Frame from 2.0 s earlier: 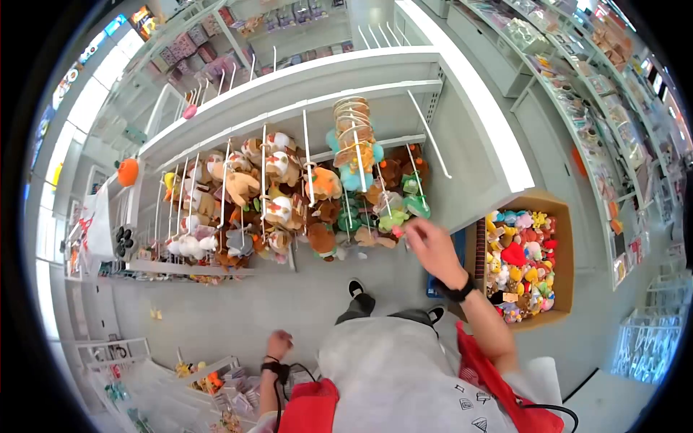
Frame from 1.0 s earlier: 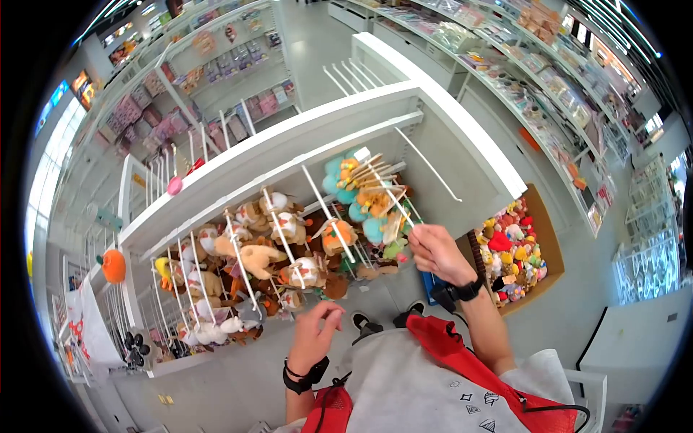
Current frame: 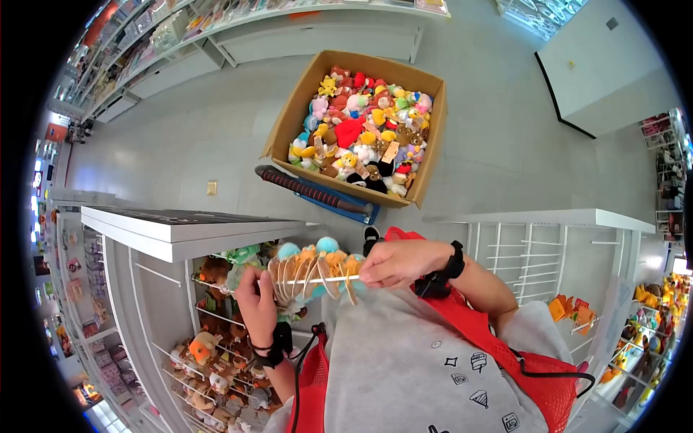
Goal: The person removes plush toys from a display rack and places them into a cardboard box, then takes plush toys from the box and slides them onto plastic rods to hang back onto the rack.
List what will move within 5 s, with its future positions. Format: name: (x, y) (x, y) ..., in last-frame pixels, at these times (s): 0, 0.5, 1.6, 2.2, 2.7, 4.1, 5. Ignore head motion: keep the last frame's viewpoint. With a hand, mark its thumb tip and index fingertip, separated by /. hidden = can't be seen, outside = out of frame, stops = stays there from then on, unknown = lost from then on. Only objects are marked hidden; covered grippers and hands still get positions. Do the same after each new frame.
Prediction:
white display rod: (319, 280) (343, 225) (315, 143) (324, 158) (323, 159) (317, 163) (314, 169)
bunch of turquoise pom-pom keychains: (314, 271) (312, 231) (308, 197) (325, 193) (324, 195) (315, 208) (313, 215)
left hand: (264, 267)/(264, 281) (272, 230)/(264, 252) (265, 190)/(272, 202) (280, 193)/(286, 210) (288, 195)/(296, 207) (280, 200)/(288, 215) (278, 207)/(287, 222)
right hand: (364, 279)/(387, 283) (364, 188)/(375, 229) (371, 87)/(373, 87) (346, 136)/(354, 138) (353, 109)/(359, 112) (368, 104)/(371, 103) (348, 140)/(350, 138)

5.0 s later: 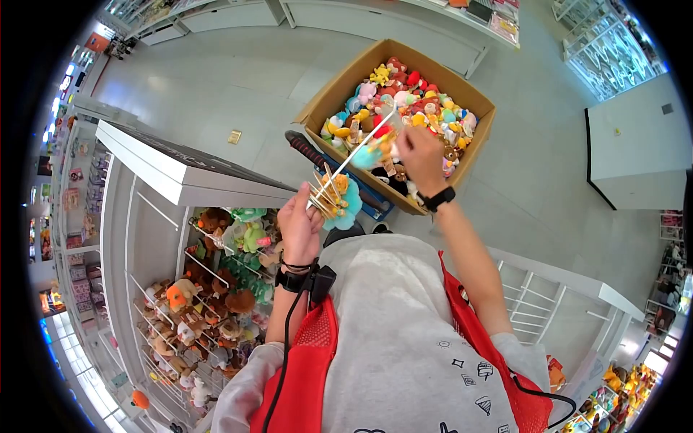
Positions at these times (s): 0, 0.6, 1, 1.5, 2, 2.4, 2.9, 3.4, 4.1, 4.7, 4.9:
bunch of turquoise pom-pom keychains: (337, 199) (336, 198) (339, 200) (336, 204) (348, 206) (338, 210) (341, 209) (330, 204) (324, 200) (324, 211) (325, 206)
left hand: (305, 181)/(309, 198) (303, 181)/(313, 193) (304, 181)/(313, 195) (302, 183)/(314, 195) (310, 186)/(322, 194) (305, 189)/(316, 199) (310, 189)/(319, 204) (300, 188)/(309, 203) (299, 185)/(309, 201) (294, 189)/(300, 206) (291, 187)/(299, 204)
right hand: (396, 136)/(398, 136) (351, 189)/(343, 170) (398, 134)/(399, 136) (377, 149)/(383, 151) (397, 132)/(404, 134) (382, 153)/(382, 146) (390, 147)/(394, 149) (362, 184)/(366, 173) (341, 206)/(341, 200) (412, 91)/(417, 88) (391, 126)/(394, 120)

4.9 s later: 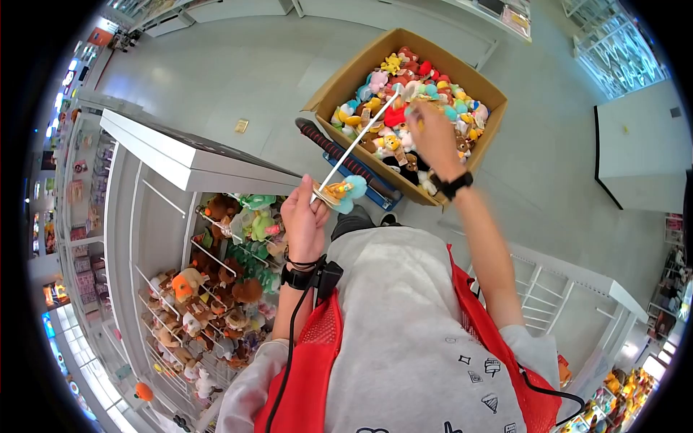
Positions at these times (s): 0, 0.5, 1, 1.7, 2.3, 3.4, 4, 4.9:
white display rod: (357, 141) (370, 134) (363, 142) (369, 142) (369, 146) (319, 242) (174, 229) (154, 243)
bunch of turquoise pom-pom keychains: (341, 193) (348, 184) (346, 196) (351, 186) (440, 95) hidden hidden hidden
orange and tan plush toy: (186, 284) (186, 284) (186, 284) (186, 284) (186, 284) (186, 284) (186, 284) (200, 296)
left hand: (306, 173)/(313, 190) (317, 168)/(323, 184) (311, 176)/(319, 194) (322, 171)/(327, 192) (310, 179)/(312, 203) (261, 242)/(259, 253) (171, 326)/(177, 311) (175, 319)/(180, 315)
right hand: (409, 113)/(412, 107) (358, 198)/(357, 184) (428, 96)/(434, 100) (361, 193)/(369, 188) (446, 79)/(451, 85) (351, 237)/(353, 236) (181, 267)/(187, 264) (149, 291)/(131, 277)

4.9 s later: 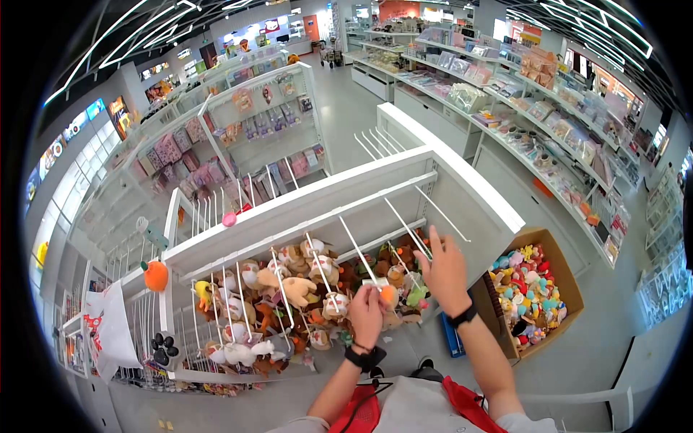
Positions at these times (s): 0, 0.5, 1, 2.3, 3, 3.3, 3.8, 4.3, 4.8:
orange and tan plush toy: (381, 294) (419, 316) (533, 291) hidden hidden hidden hidden hidden hidden
tan and white round plush toy: (336, 306) (336, 306) (336, 306) (336, 312) (497, 315) hidden hidden hidden hidden
white display rod: (322, 271) (322, 271) (322, 271) (322, 271) (322, 271) (322, 271) (326, 269) (320, 253) (362, 268)
tan and white round plush toy: (324, 270) (324, 270) (324, 270) (324, 270) (324, 270) (324, 270) (324, 270) (321, 258) (383, 323)
tan and white round plush toy: (315, 250) (315, 250) (315, 250) (315, 250) (315, 250) (315, 250) (315, 250) (312, 239) (318, 264)
left hand: (375, 287)/(381, 289) (443, 315)/(449, 317) (497, 313)/(498, 309) (316, 362)/(322, 361) (319, 286)/(324, 279) (317, 286)/(325, 281) (321, 332)/(327, 325) (322, 345)/(331, 343) (305, 337)/(313, 334)
right hand: (425, 249)/(432, 226) (449, 326)/(448, 314) (559, 290)/(554, 292) (337, 308)/(333, 303) (517, 299)/(513, 301) (474, 315)/(473, 315) (324, 281)/(319, 290) (321, 282)/(317, 290) (389, 312)/(378, 327)

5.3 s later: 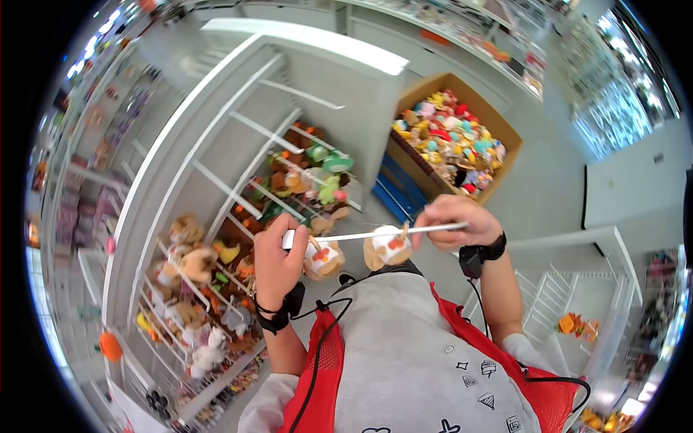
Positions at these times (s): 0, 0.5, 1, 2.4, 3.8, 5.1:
white display rod: (374, 234) (453, 153) (451, 129) (377, 208) (187, 211) (206, 218)
tan and white round plush toy: (388, 247) (438, 154) hidden hidden hidden hidden
tan and white round plush toy: (322, 258) (399, 187) (403, 151) hidden hidden hidden
white display rod: hidden hidden hidden hidden (169, 270) (304, 282)
tan alpaca plush toy: (199, 263) (199, 263) (199, 263) hidden (190, 267) (328, 327)
tan and white round plush toy: hidden hidden hidden hidden (153, 275) (279, 281)
tan and white round plush toy: (185, 231) (185, 231) (185, 231) (185, 231) (180, 229) (344, 227)
left hand: (304, 224)/(297, 233) (414, 149)/(406, 159) (426, 125)/(416, 137) (326, 235)/(327, 236) (177, 290)/(186, 285) (282, 370)/(309, 374)
right hand: (429, 201)/(414, 241) (470, 157)/(470, 138) (489, 130)/(489, 115) (420, 201)/(420, 201) (207, 229)/(201, 217) (332, 167)/(296, 147)

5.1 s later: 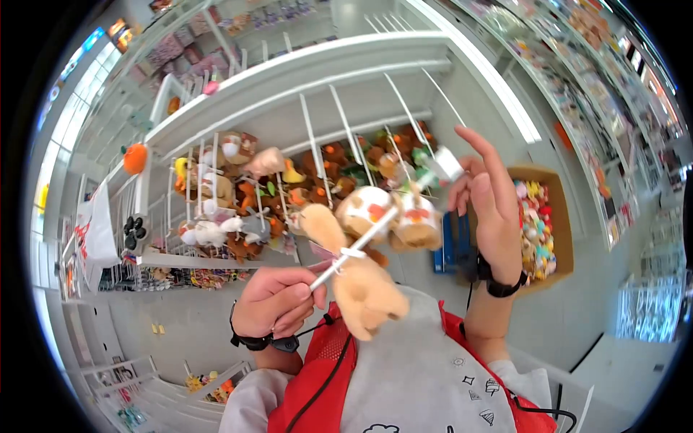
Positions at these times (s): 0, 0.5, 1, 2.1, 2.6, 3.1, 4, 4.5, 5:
white display rod: (374, 231) (537, 289) (576, 299) (589, 272) (582, 279) (576, 273) (579, 284) (550, 290) (469, 273)
tan alpaca plush toy: (357, 279) (517, 288) (573, 279) (591, 218) (588, 219) hidden hidden hidden hidden
tan and white round plush toy: (365, 212) (545, 278) (567, 303) (582, 271) (583, 270) (581, 233) hidden hidden hidden
tan and white round plush toy: (415, 222) (549, 301) (560, 324) (576, 292) (572, 288) (565, 286) (573, 226) hidden hidden
left hand: (303, 280)/(319, 301) (504, 264)/(501, 263) (573, 275)/(576, 273) (601, 199)/(601, 201) (586, 271)/(592, 274) (575, 246)/(578, 250) (574, 236)/(580, 237) (536, 261)/(535, 259) (431, 281)/(426, 282)
right hand: (485, 162)/(456, 134) (582, 286)/(576, 295) (584, 329)/(577, 330) (587, 309)/(582, 307) (586, 300)/(580, 297) (577, 302)/(571, 299) (579, 312)/(570, 310) (571, 317)/(562, 315) (508, 257)/(495, 251)

